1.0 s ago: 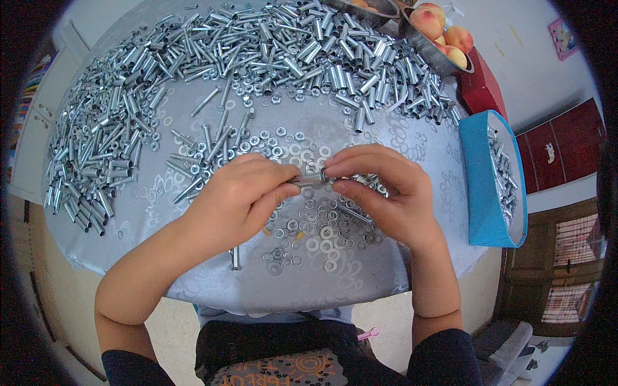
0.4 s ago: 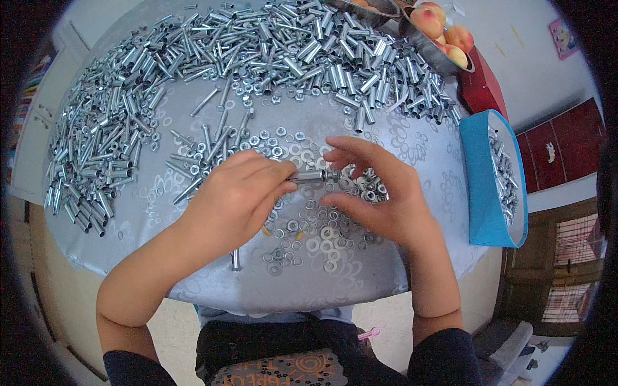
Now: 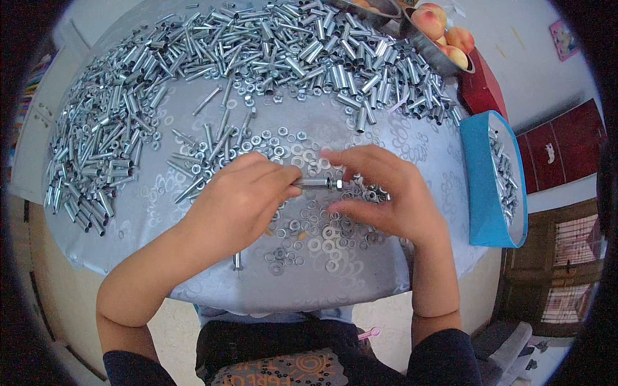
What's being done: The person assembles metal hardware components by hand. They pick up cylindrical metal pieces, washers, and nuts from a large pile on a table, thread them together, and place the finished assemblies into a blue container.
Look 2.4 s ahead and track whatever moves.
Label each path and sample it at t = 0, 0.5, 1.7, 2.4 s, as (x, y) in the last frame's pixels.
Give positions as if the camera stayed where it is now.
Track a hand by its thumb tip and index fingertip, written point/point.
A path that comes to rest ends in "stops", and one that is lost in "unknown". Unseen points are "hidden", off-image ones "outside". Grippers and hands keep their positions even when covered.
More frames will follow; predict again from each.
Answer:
right hand: (338, 201)/(335, 164) (337, 204)/(338, 178) (327, 200)/(332, 170) (334, 204)/(337, 173)

